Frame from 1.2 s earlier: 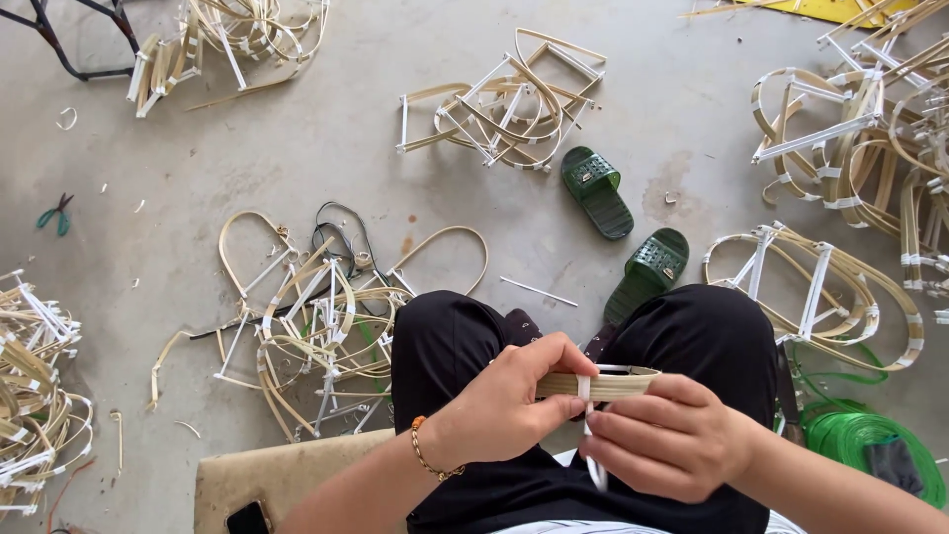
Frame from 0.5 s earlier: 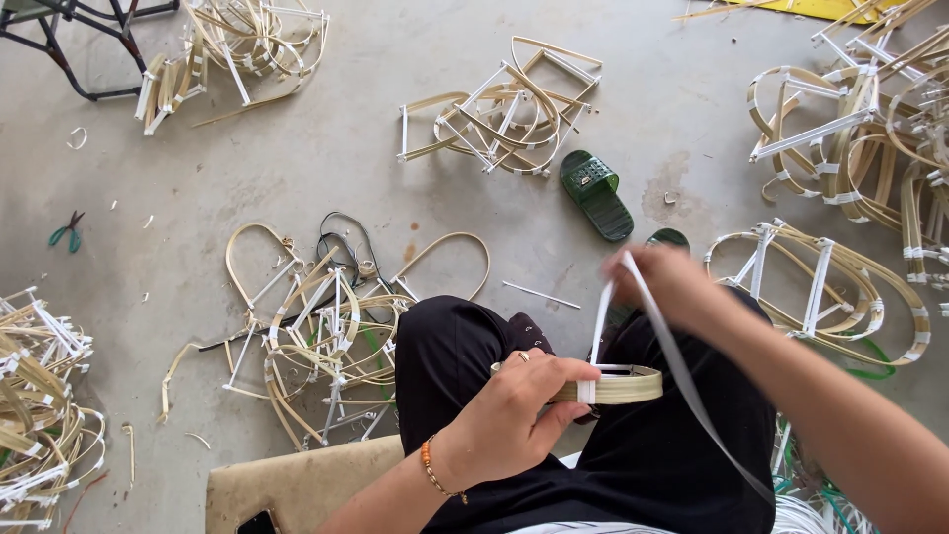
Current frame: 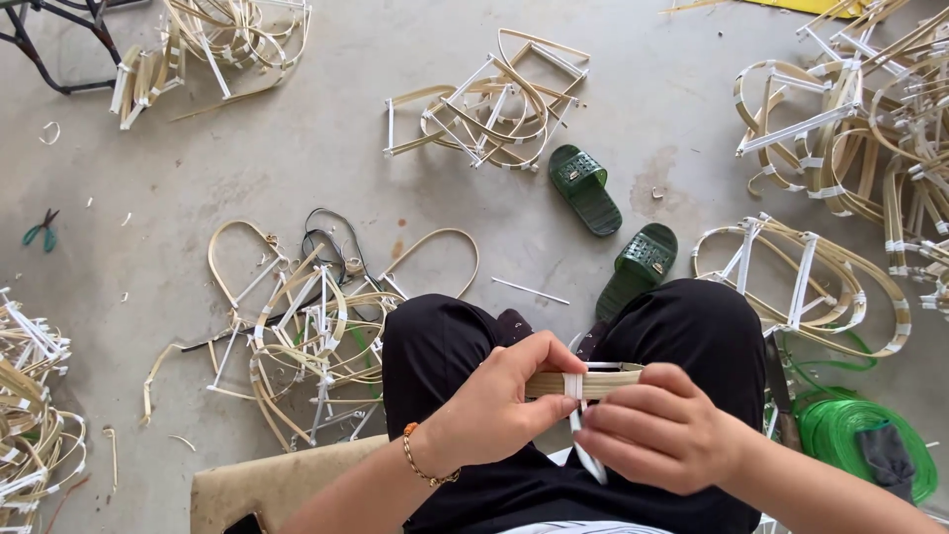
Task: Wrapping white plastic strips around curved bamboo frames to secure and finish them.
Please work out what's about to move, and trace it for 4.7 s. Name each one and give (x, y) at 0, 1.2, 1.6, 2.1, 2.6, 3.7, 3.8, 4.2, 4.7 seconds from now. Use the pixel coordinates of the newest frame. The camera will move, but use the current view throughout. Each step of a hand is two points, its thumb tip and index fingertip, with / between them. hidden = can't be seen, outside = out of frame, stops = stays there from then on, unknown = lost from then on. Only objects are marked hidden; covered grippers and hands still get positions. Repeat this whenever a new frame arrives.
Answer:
curved bamboo frame: (593, 386) (567, 389) (585, 389) (601, 388) (584, 383) (571, 374) (574, 375) (598, 377) (588, 375)
long white plastic strip: (589, 460) (691, 426) (662, 481) (669, 255) (566, 495) (563, 449) (585, 468) (657, 296) (575, 421)
right hand: (587, 438)/(582, 430) (599, 422)/(601, 400) (602, 462)/(609, 441) (566, 341)/(579, 367) (591, 421)/(583, 416) (573, 411)/(560, 413) (572, 425)/(562, 420) (620, 322)/(615, 341) (599, 392)/(601, 389)

